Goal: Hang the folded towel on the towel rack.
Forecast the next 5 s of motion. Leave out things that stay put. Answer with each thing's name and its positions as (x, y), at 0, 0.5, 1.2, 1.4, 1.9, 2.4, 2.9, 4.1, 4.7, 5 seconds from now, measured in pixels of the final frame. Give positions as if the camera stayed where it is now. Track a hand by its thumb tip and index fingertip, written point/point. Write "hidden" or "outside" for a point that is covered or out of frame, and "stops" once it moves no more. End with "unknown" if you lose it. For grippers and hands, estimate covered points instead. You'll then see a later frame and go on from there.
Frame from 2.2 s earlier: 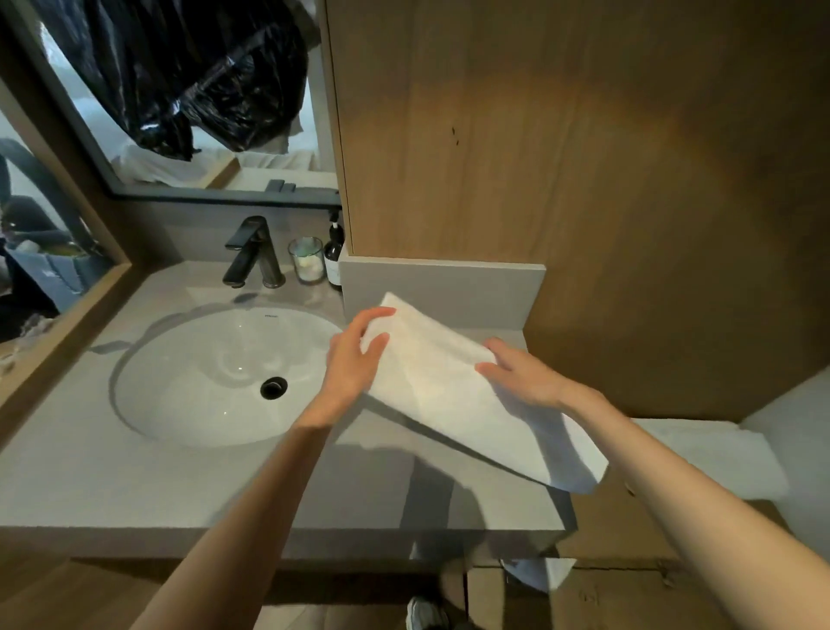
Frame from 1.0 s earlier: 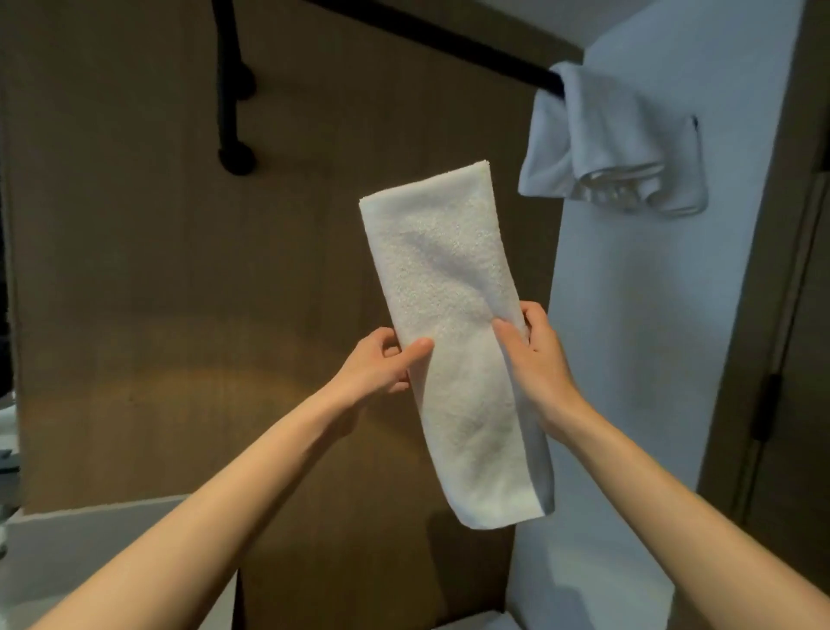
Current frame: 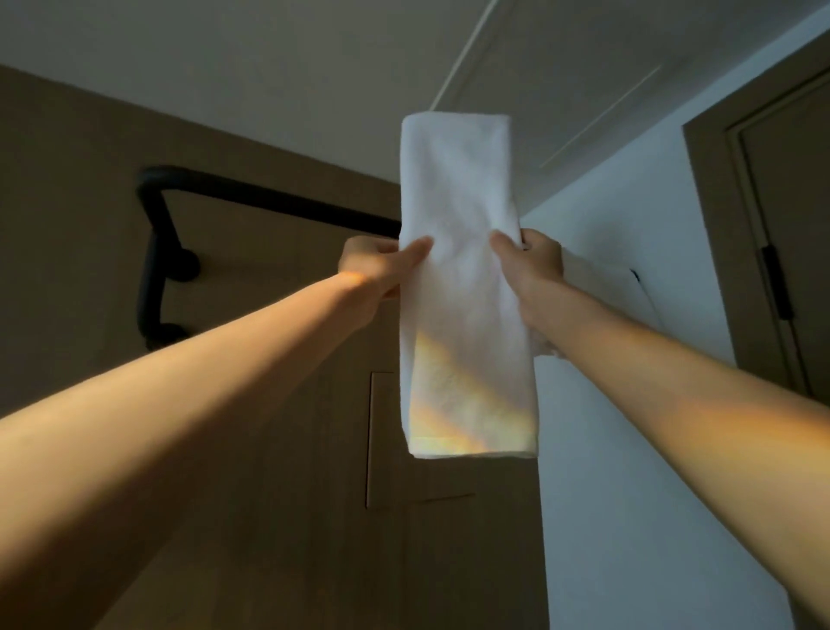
folded white towel: (464, 279) (480, 247) (467, 258) (470, 288) (466, 298) (466, 299) (454, 292) (491, 285) (485, 286) (478, 286)
left hand: (432, 240)/(421, 259) (454, 207)/(443, 228) (448, 209)/(442, 201) (454, 235)/(439, 209) (431, 271)/(393, 252) (427, 295)/(417, 271) (448, 330)/(436, 298) (495, 335)/(475, 240) (460, 280)/(467, 252) (431, 296)/(460, 286)
right hand: (493, 233)/(491, 243) (504, 210)/(509, 227) (491, 223)/(475, 202) (475, 221)/(457, 216) (424, 215)/(433, 234) (417, 237)/(423, 214) (433, 260)/(445, 220) (482, 336)/(488, 336) (481, 333)/(480, 339) (482, 338)/(481, 347)

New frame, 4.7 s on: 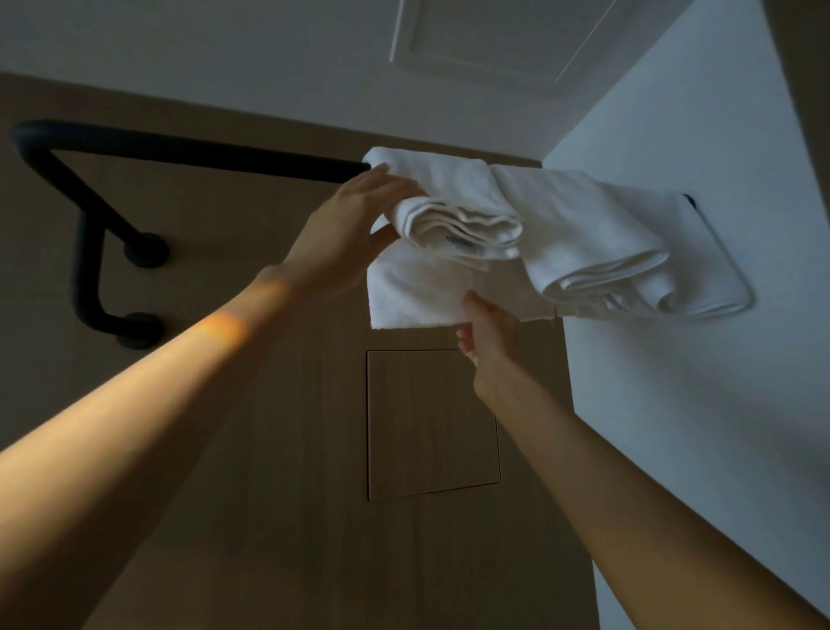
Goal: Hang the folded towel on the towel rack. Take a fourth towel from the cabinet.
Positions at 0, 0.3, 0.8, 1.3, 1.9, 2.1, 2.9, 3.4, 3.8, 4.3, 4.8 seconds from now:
left hand: (415, 224)/(423, 186) (383, 250)/(420, 234) (408, 252)/(384, 248) (412, 268)/(394, 285) (423, 274)/(402, 251) (434, 276)/(413, 251) (377, 379)/(379, 349) outside outside unknown
right hand: (465, 294)/(462, 302) (468, 301)/(466, 312) (482, 281)/(474, 287) (457, 284)/(469, 297) (458, 267)/(460, 273) (469, 267)/(473, 273) (467, 386)/(459, 373) outside outside unknown

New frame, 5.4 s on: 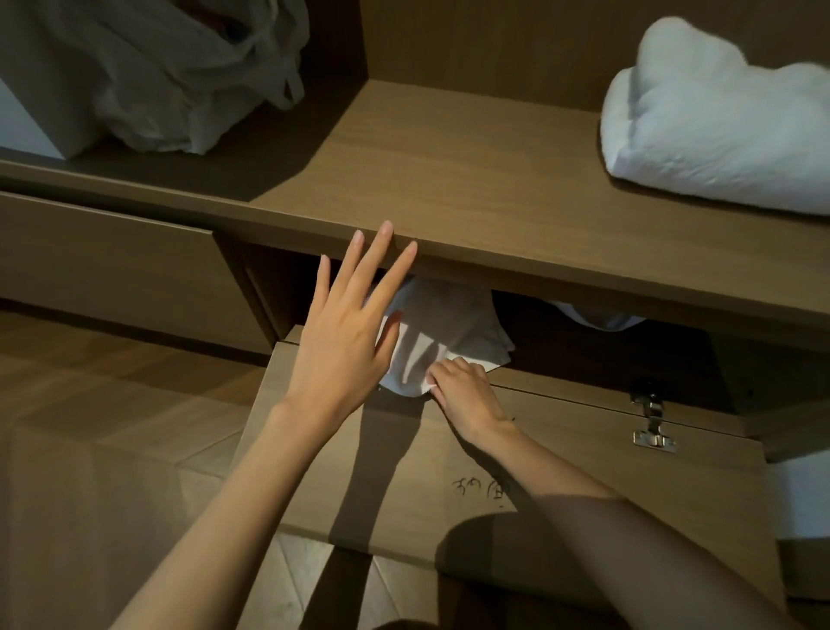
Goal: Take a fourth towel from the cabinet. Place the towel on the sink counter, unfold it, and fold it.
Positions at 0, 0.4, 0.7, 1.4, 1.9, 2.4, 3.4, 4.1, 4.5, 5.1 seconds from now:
white hand towel: (444, 331) (435, 315) (498, 369) hidden hidden hidden hidden hidden hidden hidden
left hand: (399, 310)/(403, 243) (425, 375)/(417, 298) (426, 344)/(413, 270) unknown
right hand: (434, 382)/(427, 375) (440, 360)/(431, 353) (464, 282)/(461, 282) unknown

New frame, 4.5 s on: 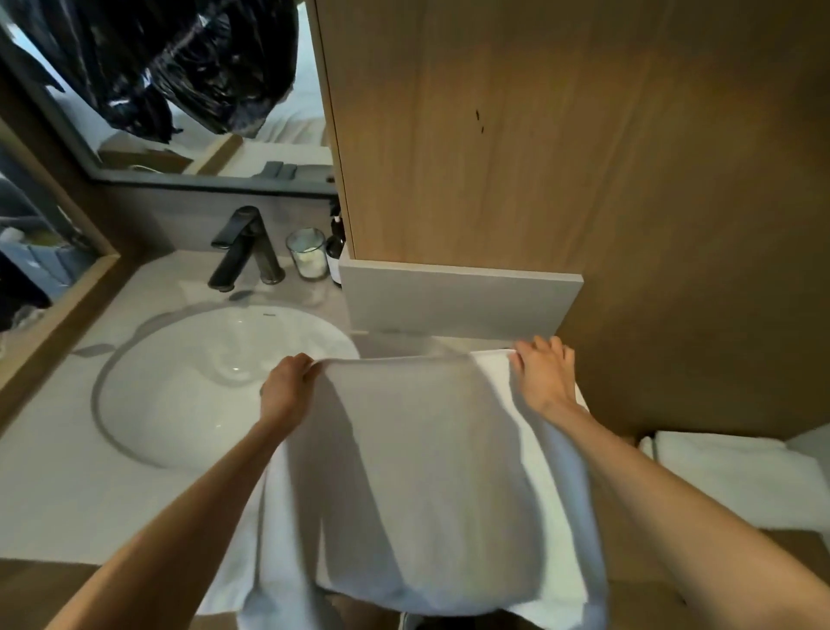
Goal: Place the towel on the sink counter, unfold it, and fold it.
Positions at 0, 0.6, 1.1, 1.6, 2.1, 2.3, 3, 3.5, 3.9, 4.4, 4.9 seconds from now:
white hand towel: (421, 481) (404, 483) (388, 502) (378, 510) (402, 533) (442, 515) (474, 494) (464, 490) (421, 503) (418, 501) (412, 501)
left hand: (317, 363)/(309, 379) (294, 444)/(278, 401) (257, 599)/(243, 527) (212, 534)/(203, 529) (433, 430)/(429, 426) (482, 421)/(472, 420) (498, 430)/(508, 411) (482, 445)/(485, 418) (404, 447)/(401, 427) (425, 455)/(427, 437) (426, 439)/(422, 425)
right hand: (516, 348)/(518, 351) (375, 519)/(375, 451) (368, 515)/(384, 450) (392, 527)/(403, 472) (489, 486)/(482, 458) (546, 502)/(532, 488) (589, 452)/(579, 450) (550, 441)/(559, 427) (483, 432)/(475, 414) (477, 378)/(492, 381) (463, 375)/(473, 375)

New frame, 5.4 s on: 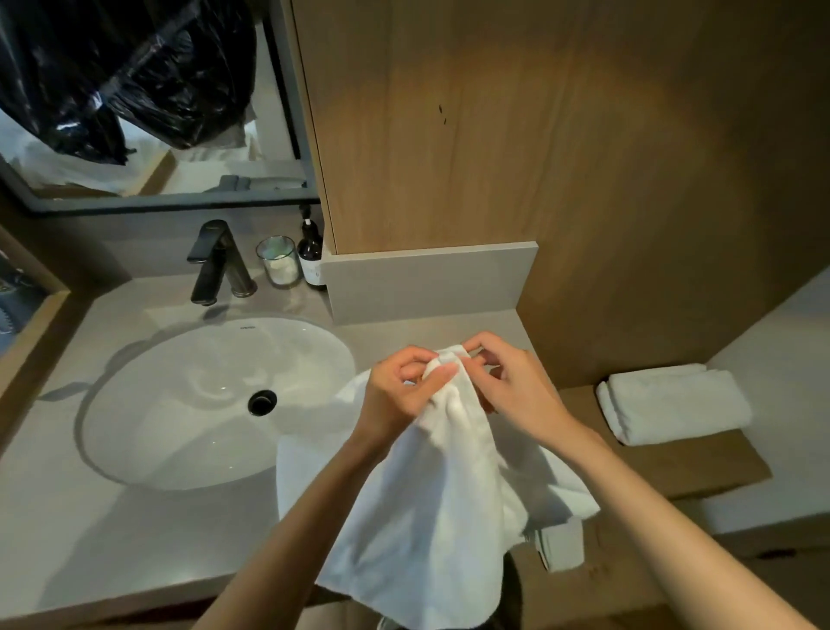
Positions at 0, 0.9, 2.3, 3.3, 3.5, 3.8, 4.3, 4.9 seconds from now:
white hand towel: (428, 481) (552, 579) (464, 547) (440, 443) (439, 426) (441, 417) (446, 418) (450, 421)
left hand: (451, 367)/(442, 372) (621, 495)/(608, 482) (310, 476)/(301, 478) (330, 338)/(336, 340) (330, 326)/(339, 323) (333, 324)/(335, 322) (424, 351)/(418, 331) (397, 354)/(387, 334)
right hand: (457, 356)/(455, 362) (659, 467)/(634, 469) (648, 443)/(633, 450) (537, 328)/(539, 338) (529, 317)/(530, 327) (523, 306)/(528, 304) (441, 340)/(433, 331) (487, 343)/(480, 322)

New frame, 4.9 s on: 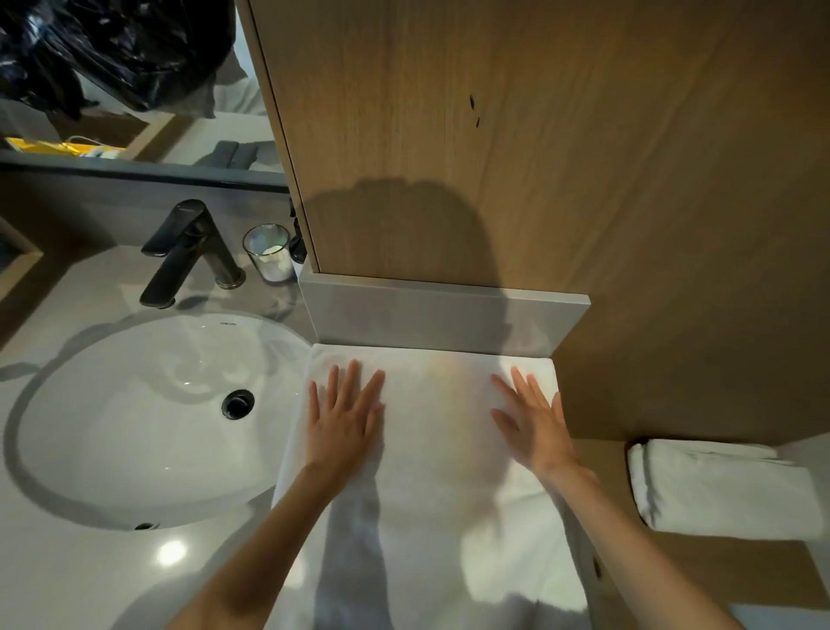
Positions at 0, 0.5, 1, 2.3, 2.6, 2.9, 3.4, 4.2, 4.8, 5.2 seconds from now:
white hand towel: (431, 494) (423, 520) (426, 516) (427, 522) (431, 519) (431, 537) (430, 540) (431, 571) (403, 569) (405, 545)
left hand: (379, 404)/(375, 370) (416, 516)/(418, 466) (405, 605)/(407, 538) (368, 617)/(362, 546) (329, 629)/(332, 560) outside/(349, 600) outside (401, 585)/(420, 556) (350, 627)/(352, 600) (401, 538)/(400, 480)
right hand: (497, 405)/(494, 374) (500, 498)/(493, 467) (559, 621)/(575, 583) (421, 609)/(433, 542) (508, 628)/(522, 563) outside/(479, 598) outside/(459, 629) (464, 606)/(505, 533) (472, 560)/(450, 492) (448, 489)/(430, 448)

